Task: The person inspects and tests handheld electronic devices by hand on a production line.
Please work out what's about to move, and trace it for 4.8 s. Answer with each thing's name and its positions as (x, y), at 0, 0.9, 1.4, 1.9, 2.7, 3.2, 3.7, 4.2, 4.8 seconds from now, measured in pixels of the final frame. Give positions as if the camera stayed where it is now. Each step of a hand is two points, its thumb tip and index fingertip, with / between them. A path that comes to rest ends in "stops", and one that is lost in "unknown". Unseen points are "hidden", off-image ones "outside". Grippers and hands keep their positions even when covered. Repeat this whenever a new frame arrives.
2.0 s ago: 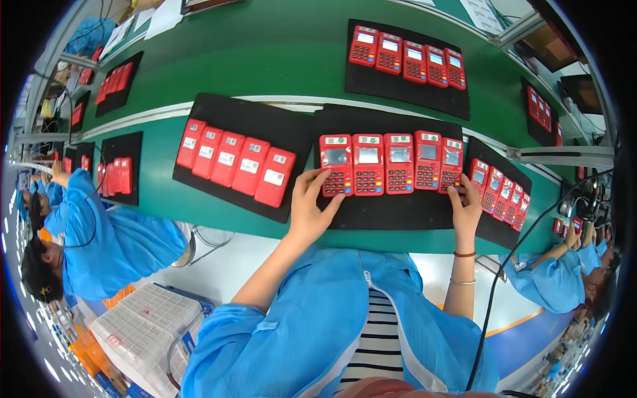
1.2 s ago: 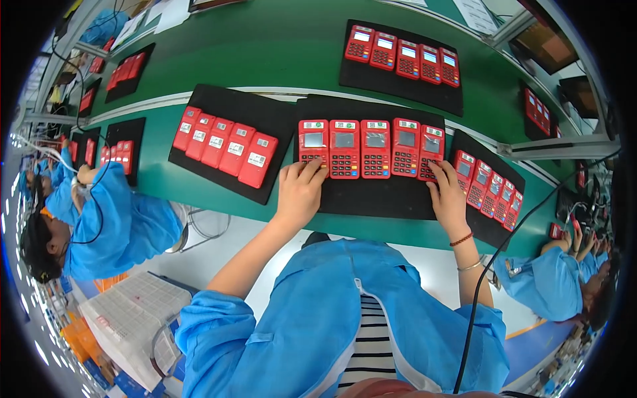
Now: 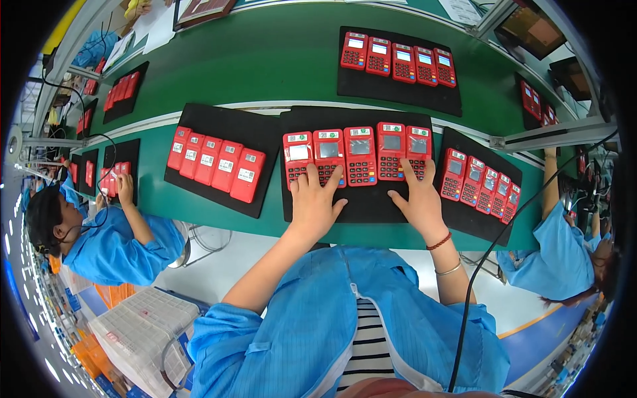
right hand: (395, 195)/(407, 160) (393, 194)/(405, 160) (394, 195)/(406, 159) (394, 195)/(406, 159) (393, 194)/(406, 159) (393, 195)/(406, 160) (373, 189)/(376, 164) stops

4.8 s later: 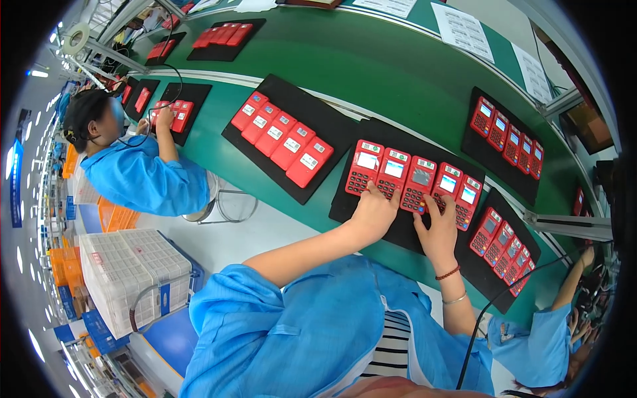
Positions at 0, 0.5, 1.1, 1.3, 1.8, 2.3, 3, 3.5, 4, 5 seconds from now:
right hand: (418, 217)/(428, 198) (415, 215)/(425, 196) (437, 238)/(457, 213) (427, 237)/(450, 209) (427, 233)/(449, 207) (428, 236)/(449, 207) (417, 231)/(433, 203) (416, 227)/(427, 203) (401, 192)/(408, 188) (468, 217)/(475, 210)

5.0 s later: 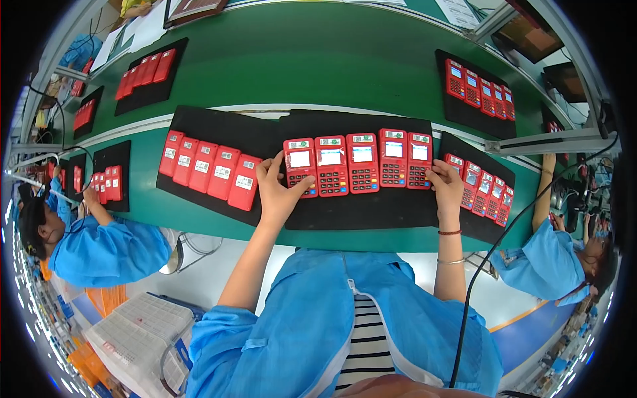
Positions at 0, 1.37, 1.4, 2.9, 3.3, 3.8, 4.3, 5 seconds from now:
left hand: (311, 180)/(282, 154) (312, 196)/(287, 156) (312, 195)/(287, 156) (308, 191)/(285, 158) (360, 188)/(352, 148) (361, 180)/(352, 144) (364, 187)/(357, 149) (304, 191)/(288, 172)
right hand: (428, 171)/(433, 161) (346, 189)/(353, 184) (346, 188)/(353, 183) (368, 190)/(375, 182) (398, 182)/(409, 174) (396, 175)/(408, 175) (396, 182)/(408, 175) (417, 179)/(425, 163)

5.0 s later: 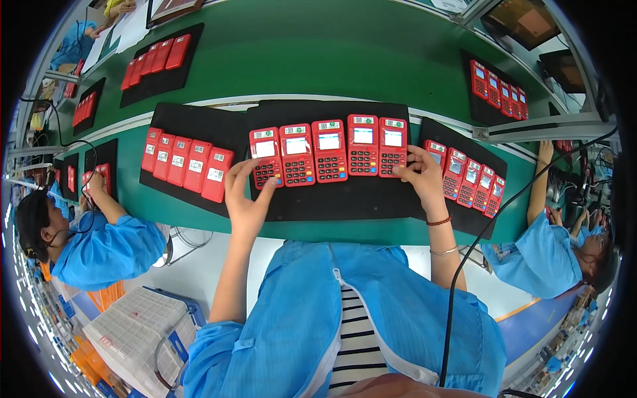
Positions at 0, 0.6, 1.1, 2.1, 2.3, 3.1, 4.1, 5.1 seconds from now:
black foam tray with five red terminals: (329, 159) (329, 159) (330, 159) (338, 48) stops
black foam tray: (195, 158) (195, 158) (195, 158) (202, 153) (204, 154) (311, 144) stops
red payment terminal: (151, 149) (151, 149) (151, 149) (150, 146) (146, 152) (250, 149) stops
red payment terminal: (164, 156) (164, 156) (164, 156) (164, 155) (168, 158) (277, 155) (277, 155) (280, 149)
red payment terminal: (179, 161) (179, 161) (179, 161) (183, 159) (187, 161) (306, 155) (307, 149) (311, 148)
red payment terminal: (197, 166) (197, 166) (197, 166) (203, 164) (210, 163) (354, 152) (354, 152) (346, 147)
red payment terminal: (217, 174) (217, 174) (217, 174) (222, 171) (224, 171) (385, 159) (385, 159) (381, 146)
left hand: (273, 181)/(256, 163) (258, 205)/(247, 193) (269, 219)/(259, 202) (167, 137)/(150, 142) (170, 139)/(161, 143) (276, 182)/(262, 142) (256, 158)/(246, 136) (258, 160)/(241, 140)
right hand: (395, 166)/(404, 150) (401, 179)/(417, 159) (402, 212)/(417, 183) (228, 179)/(242, 177) (228, 176)/(248, 152) (311, 178)/(316, 150) (336, 179)/(340, 157) (401, 163)/(408, 153)

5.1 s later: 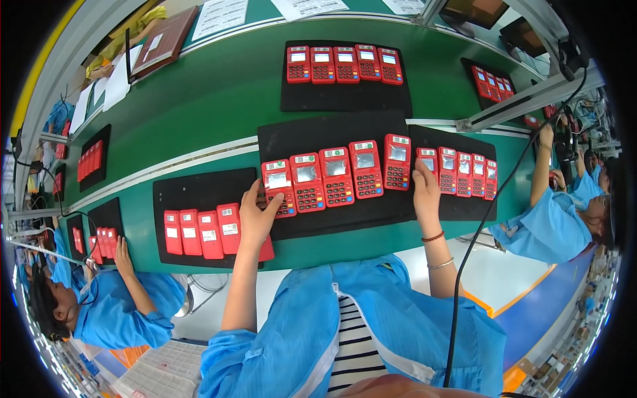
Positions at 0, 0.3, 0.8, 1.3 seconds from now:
black foam tray: (336, 173) (350, 179) (447, 163) (446, 166)
red payment terminal: (279, 188) (289, 187) (420, 169) (430, 166)
red payment terminal: (308, 182) (321, 185) (443, 172) (448, 172)
red payment terminal: (337, 176) (351, 182) (461, 174) (464, 177)
red payment terminal: (366, 169) (378, 178) (476, 176) (477, 181)
red payment terminal: (397, 162) (409, 173) (489, 176) (490, 184)
left hand: (281, 196)/(259, 180) (293, 190)/(282, 175) (413, 177)/(397, 152) (181, 219)/(165, 220)
right hand: (410, 173)/(413, 162) (409, 185)/(423, 158) (494, 187)/(495, 178) (275, 246)/(288, 237)

